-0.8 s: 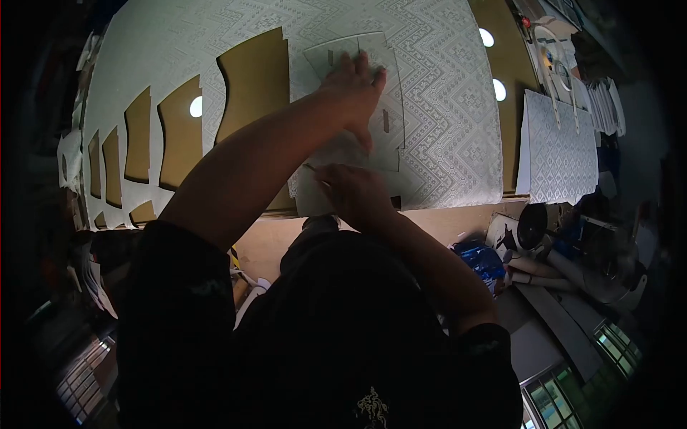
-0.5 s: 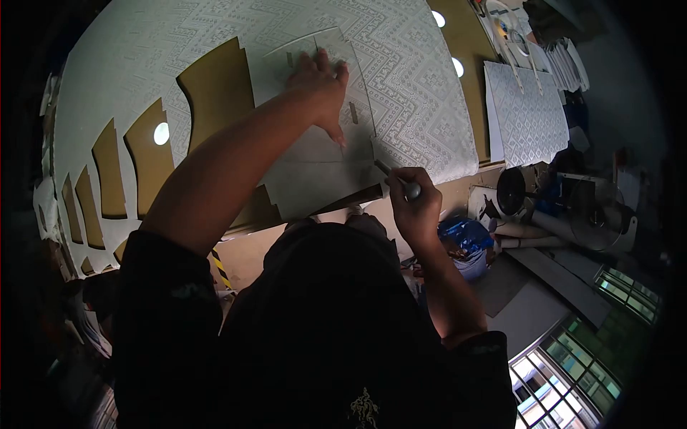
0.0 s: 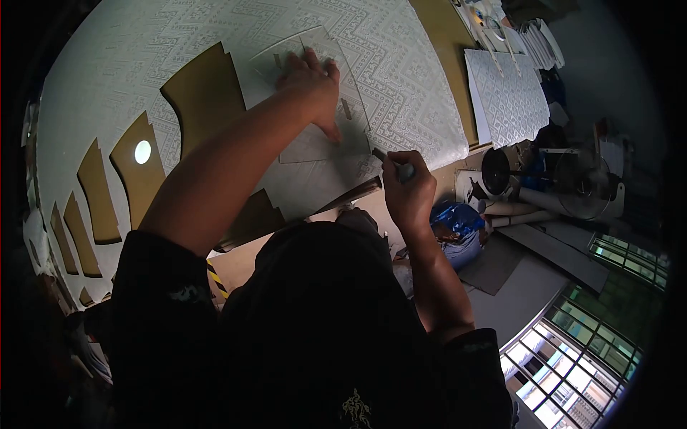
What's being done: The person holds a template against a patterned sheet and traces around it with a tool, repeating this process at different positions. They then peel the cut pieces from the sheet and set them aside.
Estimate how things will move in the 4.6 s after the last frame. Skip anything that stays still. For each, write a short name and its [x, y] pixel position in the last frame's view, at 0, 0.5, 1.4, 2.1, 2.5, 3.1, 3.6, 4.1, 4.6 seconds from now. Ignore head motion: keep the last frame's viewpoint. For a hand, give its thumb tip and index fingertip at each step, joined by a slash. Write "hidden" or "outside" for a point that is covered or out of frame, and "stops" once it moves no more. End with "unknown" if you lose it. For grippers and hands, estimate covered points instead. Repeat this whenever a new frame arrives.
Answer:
grey-handled cutting knife: [392, 163] [383, 160] [400, 126] [398, 125] [397, 134] [392, 135] [392, 139] [354, 42] [353, 22]
right hand: [386, 160]/[390, 157] [374, 161]/[381, 157] [397, 132]/[396, 124] [393, 133]/[392, 127] [390, 138]/[393, 133] [385, 132]/[392, 129] [382, 136]/[390, 134] [345, 43]/[352, 40] [354, 32]/[350, 27]

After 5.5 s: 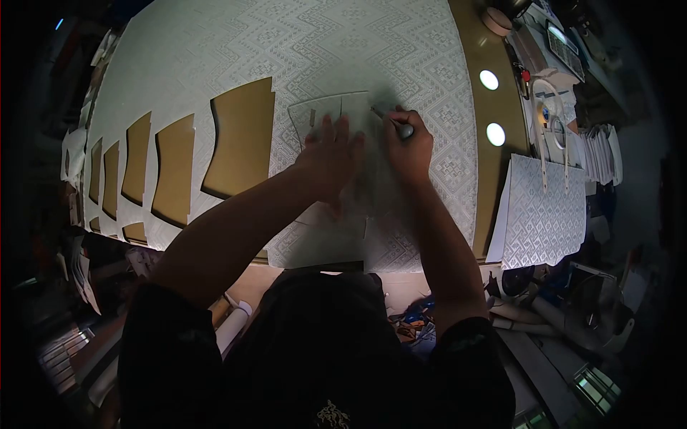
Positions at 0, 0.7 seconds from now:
grey-handled cutting knife: [392, 121] [385, 100]
right hand: [383, 122]/[389, 115] [375, 100]/[384, 98]

